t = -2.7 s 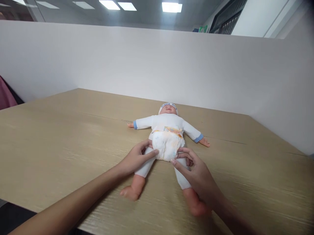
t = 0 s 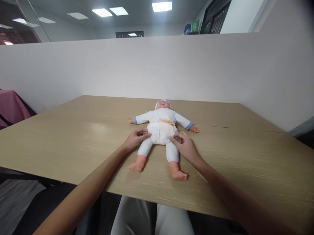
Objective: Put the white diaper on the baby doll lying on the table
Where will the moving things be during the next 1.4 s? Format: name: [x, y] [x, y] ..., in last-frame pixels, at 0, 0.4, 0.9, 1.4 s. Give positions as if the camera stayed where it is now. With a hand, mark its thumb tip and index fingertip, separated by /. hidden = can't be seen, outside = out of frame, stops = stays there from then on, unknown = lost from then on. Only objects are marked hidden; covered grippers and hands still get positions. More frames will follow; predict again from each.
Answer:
left hand: [152, 135]/[151, 134] [141, 126]/[142, 128] [146, 121]/[144, 115] [146, 121]/[144, 116]
right hand: [169, 137]/[171, 139] [186, 135]/[188, 137] [179, 124]/[182, 120] [178, 124]/[181, 121]

